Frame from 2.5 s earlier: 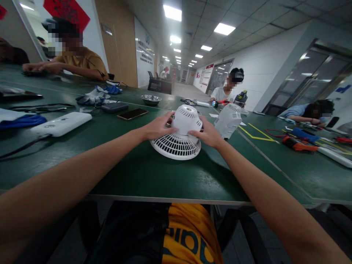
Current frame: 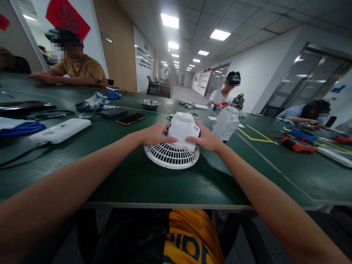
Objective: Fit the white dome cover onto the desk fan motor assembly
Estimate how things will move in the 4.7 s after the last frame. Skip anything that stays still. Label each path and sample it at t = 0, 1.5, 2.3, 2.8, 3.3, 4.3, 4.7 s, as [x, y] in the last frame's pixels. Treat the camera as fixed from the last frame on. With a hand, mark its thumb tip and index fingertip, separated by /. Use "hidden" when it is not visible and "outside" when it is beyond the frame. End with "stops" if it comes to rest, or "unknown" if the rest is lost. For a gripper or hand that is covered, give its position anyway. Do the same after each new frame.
white vented dome cover: [183, 129] [183, 128] [183, 129] [183, 129] [185, 121] [194, 114] [188, 118]
right hand: [186, 139]/[187, 123] [186, 140]/[186, 123] [185, 139]/[187, 124] [184, 139]/[188, 123] [184, 134]/[192, 117] [193, 124]/[199, 117] [191, 126]/[193, 124]

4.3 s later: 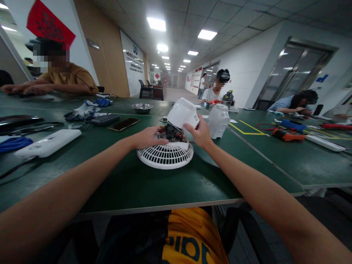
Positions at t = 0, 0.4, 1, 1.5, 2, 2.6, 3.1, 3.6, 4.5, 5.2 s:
white vented dome cover: [183, 114] [178, 118] [176, 120] [173, 123] [188, 117] [188, 126] [184, 124] stops
white vented dome cover: [219, 114] [219, 114] [219, 114] [219, 114] [219, 114] [219, 114] [219, 114] [219, 114] [219, 115] [202, 100]
white vented dome cover: [216, 129] [216, 129] [216, 129] [216, 129] [216, 129] [216, 129] [216, 129] [216, 129] [212, 129] [193, 116]
left hand: [169, 141]/[168, 130] [170, 141]/[169, 131] [169, 141]/[170, 131] [170, 143]/[172, 131] [170, 143]/[169, 131] [168, 140]/[167, 130] [161, 132]/[162, 130] [159, 131]/[150, 142] [158, 129]/[154, 140] [158, 130]/[154, 140]
right hand: [183, 124]/[190, 117] [182, 127]/[184, 124] [179, 131]/[185, 122] [178, 136]/[184, 123] [188, 123]/[195, 117] [189, 129]/[195, 122] [181, 134]/[182, 131] [182, 137]/[181, 134] [212, 124]/[226, 119] [194, 114]/[207, 107]

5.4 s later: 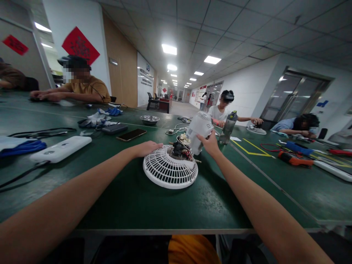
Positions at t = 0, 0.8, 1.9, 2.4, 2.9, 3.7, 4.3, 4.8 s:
white vented dome cover: [195, 144] [204, 144] [218, 145] stops
white vented dome cover: [202, 125] [213, 127] [226, 128] [226, 126] [204, 128] [194, 144] stops
white vented dome cover: [196, 135] [208, 136] [221, 137] [220, 137] [223, 134] stops
right hand: [197, 135]/[206, 128] [208, 137]/[217, 131] [223, 133]/[235, 129] [224, 132]/[236, 128] [205, 136]/[214, 127] [193, 152]/[198, 141] stops

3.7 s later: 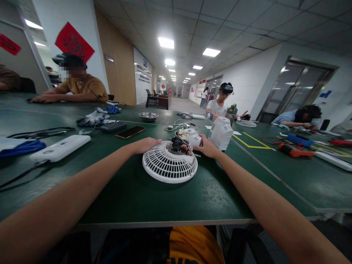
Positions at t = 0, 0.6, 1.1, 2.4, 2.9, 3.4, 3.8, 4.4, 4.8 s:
right hand: [193, 147]/[197, 136] [193, 147]/[197, 136] [193, 147]/[197, 135] [192, 148]/[196, 136] [192, 148]/[197, 136] [192, 148]/[197, 136] [192, 149]/[196, 136] [193, 143]/[197, 136] [198, 133]/[194, 137]

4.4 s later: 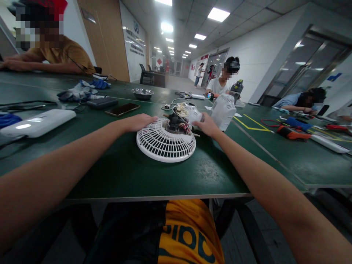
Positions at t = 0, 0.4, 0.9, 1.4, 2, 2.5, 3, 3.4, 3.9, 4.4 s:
right hand: [192, 122]/[197, 116] [199, 112]/[194, 116] [190, 121]/[195, 116] [191, 123]/[196, 114] stops

